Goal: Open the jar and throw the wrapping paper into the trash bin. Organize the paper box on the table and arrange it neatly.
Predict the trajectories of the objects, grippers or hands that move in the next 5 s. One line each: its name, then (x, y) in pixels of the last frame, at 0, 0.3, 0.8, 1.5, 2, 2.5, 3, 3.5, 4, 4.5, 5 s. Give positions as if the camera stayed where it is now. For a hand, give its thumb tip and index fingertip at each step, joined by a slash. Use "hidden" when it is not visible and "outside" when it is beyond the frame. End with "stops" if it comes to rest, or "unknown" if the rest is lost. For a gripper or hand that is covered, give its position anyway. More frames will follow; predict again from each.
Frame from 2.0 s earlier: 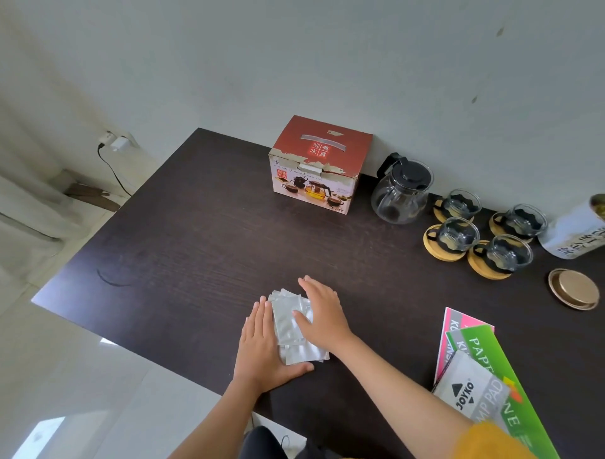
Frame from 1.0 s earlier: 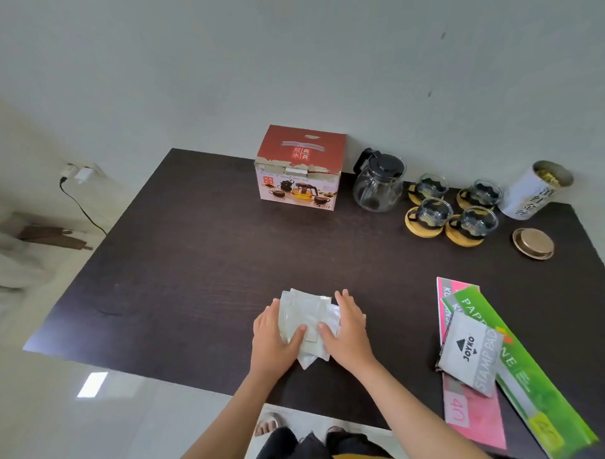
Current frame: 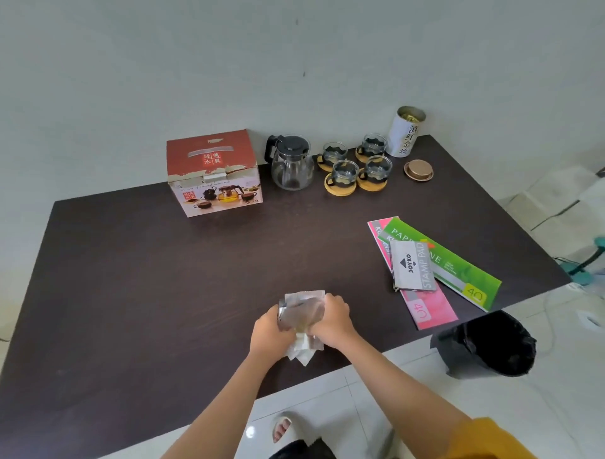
bunch of silver foil wrappers: (302, 324) (338, 314) (467, 339) (508, 363) (496, 357) (480, 344) (480, 344) (480, 344) (480, 344) hidden hidden
green Paperline paper pack: (441, 263) (441, 263) (441, 263) (441, 263) (441, 263) (441, 263) (441, 263) (441, 263) (437, 264) (417, 272) (412, 270)
left hand: (290, 327)/(289, 321) (348, 327)/(349, 312) (553, 367)/(549, 356) (595, 349)/(588, 340) (583, 330)/(554, 317) (601, 334)/(570, 326) (572, 298)/(563, 292) (472, 308)/(456, 298) (429, 321)/(408, 307) (427, 316)/(412, 305) (413, 322)/(407, 304)
right hand: (308, 329)/(318, 306) (360, 323)/(369, 302) (559, 374)/(580, 369) outside (596, 339)/(599, 346) outside (596, 273)/(594, 276) (502, 287)/(494, 272) (463, 308)/(460, 280) (445, 326)/(433, 287) (434, 325)/(425, 289)

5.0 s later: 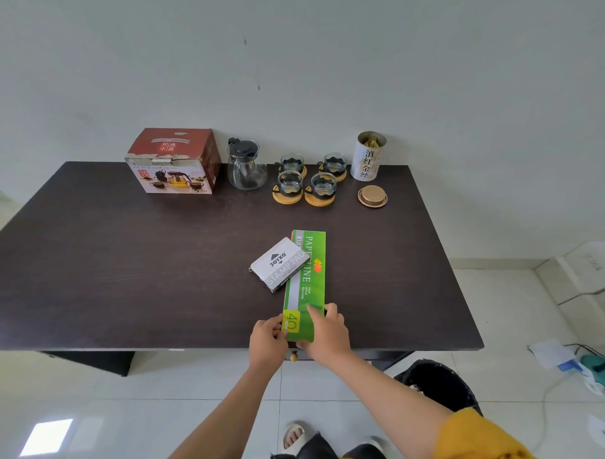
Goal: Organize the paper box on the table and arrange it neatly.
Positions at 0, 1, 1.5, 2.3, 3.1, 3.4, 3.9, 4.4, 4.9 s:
green Paperline paper pack: (305, 284) (305, 282) (305, 284) (305, 282) (304, 282) (304, 282) (337, 262) (402, 224) (407, 199)
grey Joyko stamp pad box: (279, 264) (279, 264) (279, 266) (304, 253) (306, 253) (306, 252) (340, 228) (402, 190) (402, 167)
left hand: (282, 331)/(286, 314) (276, 325)/(279, 317) (263, 269)/(252, 258) (290, 250)/(289, 251) (290, 252)/(294, 254) (291, 252)/(298, 250) (327, 226)/(330, 224) (394, 191)/(398, 193) (395, 176)/(394, 168)
right hand: (297, 340)/(309, 305) (292, 339)/(308, 304) (295, 276)/(303, 271) (317, 249)/(321, 244) (316, 255)/(316, 260) (315, 254)/(314, 260) (350, 229)/(356, 230) (414, 193)/(413, 196) (413, 171)/(413, 173)

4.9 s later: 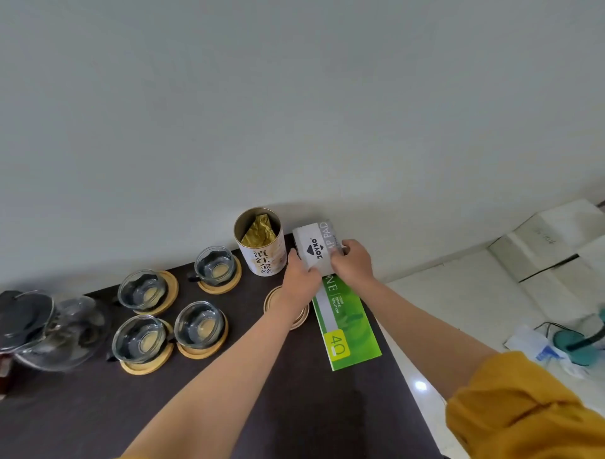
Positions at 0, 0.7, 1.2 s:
left hand: (311, 271)/(307, 252) (340, 341)/(327, 308) (337, 359)/(335, 322)
right hand: (336, 251)/(336, 250) (345, 332)/(349, 298) (365, 352)/(361, 325)

